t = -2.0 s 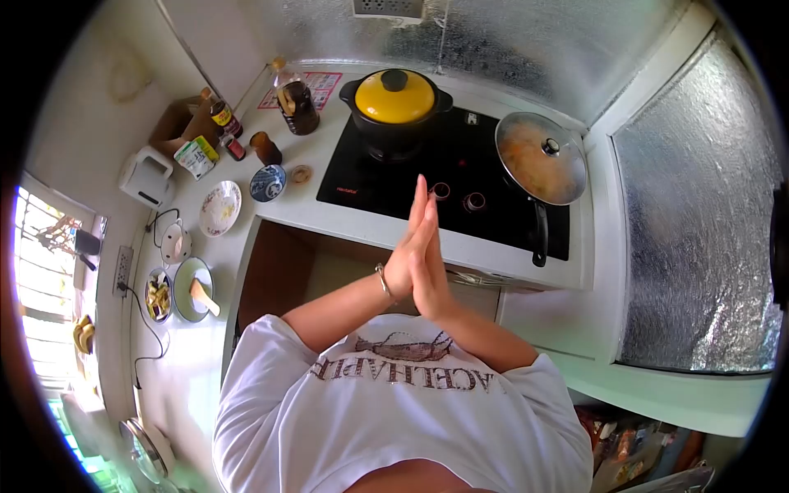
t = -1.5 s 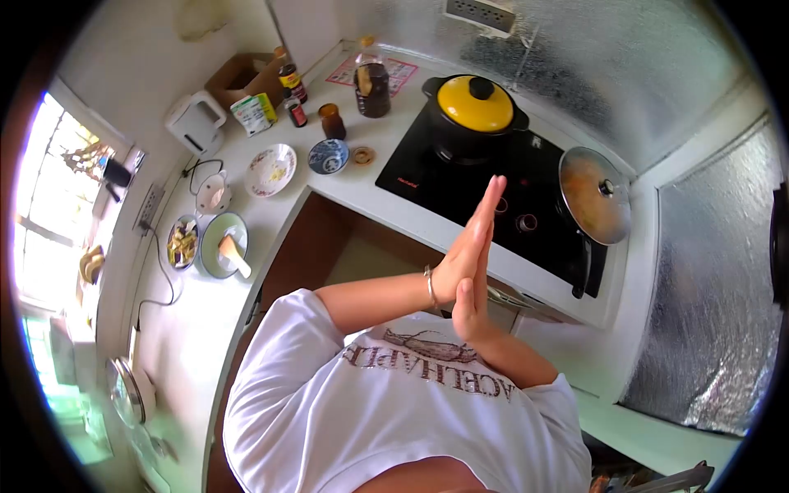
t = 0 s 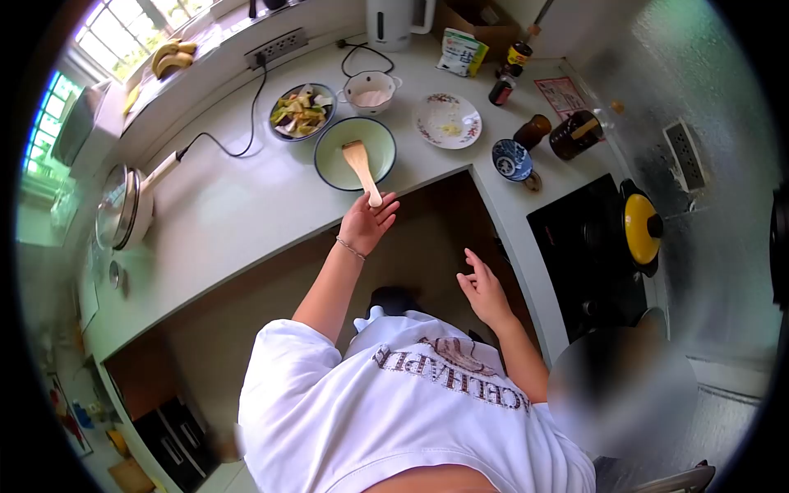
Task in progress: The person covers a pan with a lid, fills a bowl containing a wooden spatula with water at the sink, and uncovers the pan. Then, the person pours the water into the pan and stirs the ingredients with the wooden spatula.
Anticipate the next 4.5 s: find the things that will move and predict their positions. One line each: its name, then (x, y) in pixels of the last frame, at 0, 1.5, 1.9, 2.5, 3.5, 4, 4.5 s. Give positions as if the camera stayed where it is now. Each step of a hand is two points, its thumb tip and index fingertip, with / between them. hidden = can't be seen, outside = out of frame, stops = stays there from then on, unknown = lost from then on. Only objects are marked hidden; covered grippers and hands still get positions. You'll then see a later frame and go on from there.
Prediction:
glass pan lid: (646, 351) (646, 351) (646, 351) (644, 350) (676, 395) (702, 357) (383, 204)
left hand: (367, 195)/(385, 194) (542, 341)/(542, 347) (457, 312)/(458, 316) (373, 313)/(371, 318) (400, 315)/(400, 318) (423, 328)/(428, 327) (289, 320)/(301, 315)
right hand: (462, 277)/(471, 250) (647, 386)/(655, 369) (661, 360)/(667, 359) (652, 351)/(654, 356) (675, 406)/(675, 397) (704, 354)/(705, 344) (391, 207)/(380, 193)

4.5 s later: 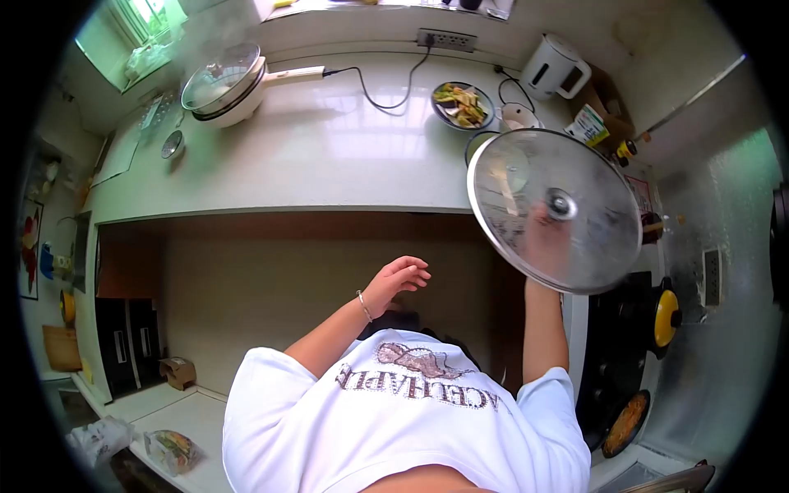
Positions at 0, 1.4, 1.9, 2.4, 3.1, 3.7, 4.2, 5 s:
glass pan lid: (555, 210) (381, 147) (377, 146) stops
pale green enamel bowl: (496, 160) (496, 160) (496, 160) (496, 160) (496, 160) (500, 168) (527, 192) (620, 370)
wooden spatula: (503, 182) (503, 182) (503, 182) (503, 182) (503, 182) (503, 182) (519, 234) (606, 386)
left hand: (417, 268)/(427, 268) (367, 162)/(388, 159) (358, 162)/(380, 164) (353, 163)/(373, 166) (364, 177)/(378, 182) (364, 186)/(379, 190) (489, 180)/(499, 192) (614, 367)/(613, 366)
right hand: (560, 214)/(552, 201) (388, 150)/(381, 146) (387, 150)/(371, 154) (434, 213)/(420, 218) (523, 185)/(517, 186) (519, 196)/(515, 190) (543, 236)/(541, 226) (603, 422)/(596, 418)

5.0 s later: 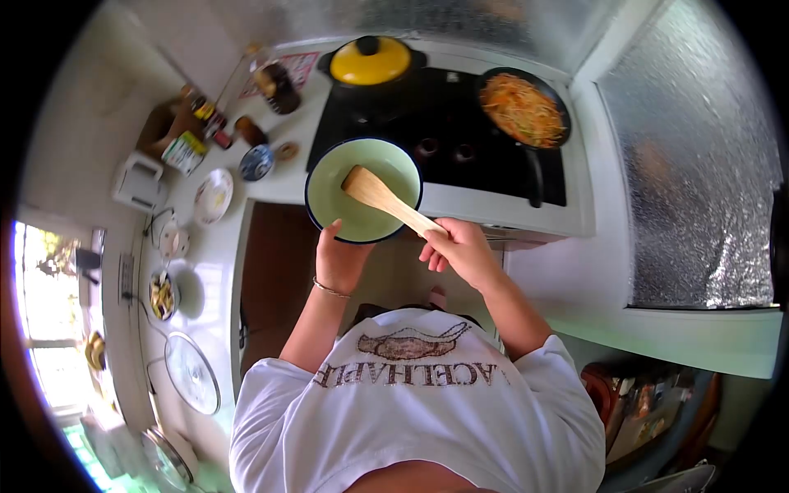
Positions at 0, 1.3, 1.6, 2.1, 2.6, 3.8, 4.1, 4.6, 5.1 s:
pale green enamel bowl: (364, 190) (503, 68) (526, 63) (530, 73) (561, 59) (544, 50) (521, 46) (417, 94) (220, 304)
wooden spatula: (392, 205) (587, 156) (598, 172) (596, 164) (576, 141) (559, 135) (569, 150) (566, 79) (296, 171)
left hand: (339, 219)/(356, 201) (500, 60)/(484, 58) (527, 54)/(510, 50) (533, 65)/(512, 54) (543, 67)/(561, 41) (541, 56)/(532, 36) (509, 41)/(508, 46) (388, 124)/(402, 110) (221, 329)/(226, 315)
right hand: (429, 232)/(424, 240) (604, 194)/(600, 187) (609, 211)/(607, 203) (609, 206)/(606, 198) (593, 175)/(594, 169) (578, 177)/(584, 165) (585, 176)/(581, 172) (592, 132)/(584, 128) (331, 206)/(323, 211)

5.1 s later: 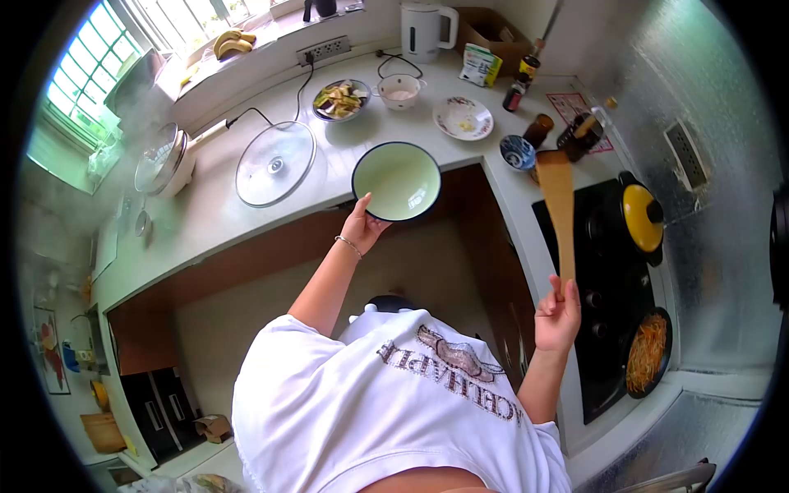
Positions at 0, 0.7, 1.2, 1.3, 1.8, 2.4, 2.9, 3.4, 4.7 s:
pale green enamel bowl: (396, 181) (368, 142) stops
wooden spatula: (561, 216) (469, 151) (660, 269) (678, 329) (661, 403) (667, 386) (657, 382) (659, 368) (662, 366)
left hand: (372, 194)/(386, 192) (349, 156)/(357, 156) (402, 211)/(420, 223) (439, 230)/(450, 243) (589, 386)/(583, 387) (609, 395)/(601, 401) (605, 398)/(603, 403) (602, 393)/(602, 398) (600, 391)/(599, 396)
right hand: (575, 284)/(569, 279) (486, 203)/(478, 201) (640, 331)/(643, 313) (654, 385)/(661, 373) (656, 423)/(660, 418) (664, 402)/(667, 397) (651, 400)/(657, 393) (652, 386)/(657, 380) (655, 384)/(659, 377)

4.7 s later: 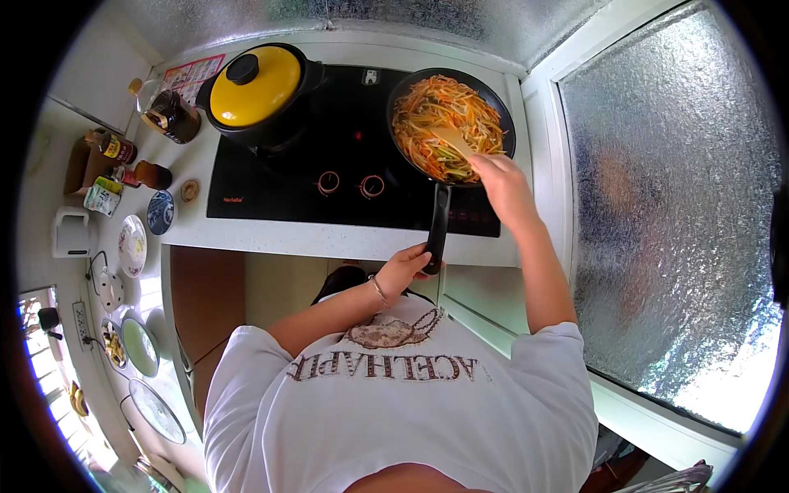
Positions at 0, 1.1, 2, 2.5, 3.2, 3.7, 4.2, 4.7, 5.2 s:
wooden spatula: (460, 144) (462, 132) (463, 110) (492, 99) (458, 93) (441, 102) (448, 137) (482, 122) (469, 127)
right hand: (481, 170)/(476, 158) (487, 152)/(484, 138) (494, 97)/(492, 100) (516, 103)/(514, 98) (472, 113)/(470, 102) (461, 119)/(457, 109) (479, 159)/(471, 147) (499, 145)/(496, 132) (492, 154)/(489, 143)

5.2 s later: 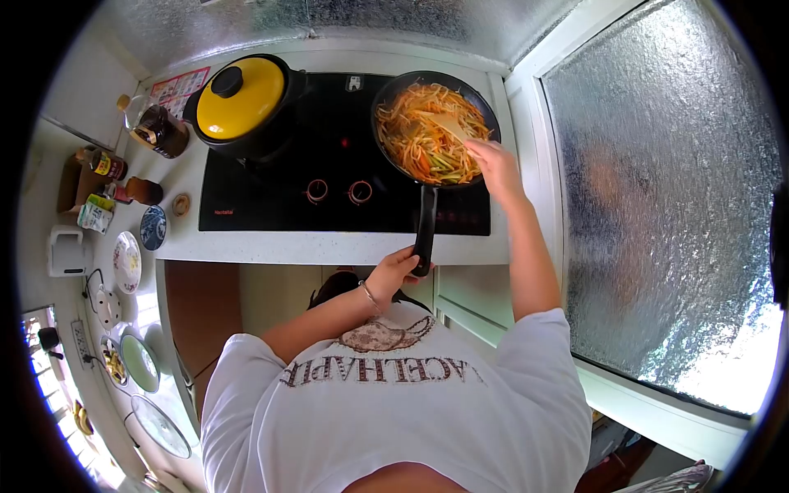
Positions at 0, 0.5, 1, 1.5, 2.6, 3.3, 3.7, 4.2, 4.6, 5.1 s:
wooden spatula: (452, 128) (456, 142) (459, 161) (443, 147) (472, 151) (489, 140) (504, 133) (505, 125) (502, 146) (485, 144)
right hand: (476, 153)/(473, 143) (483, 163)/(480, 150) (488, 182)/(484, 171) (470, 168)/(467, 157) (502, 169)/(500, 158) (511, 152)/(510, 145) (531, 136)/(530, 133) (526, 129)/(528, 122) (524, 141)/(525, 140) (521, 130)/(516, 135)

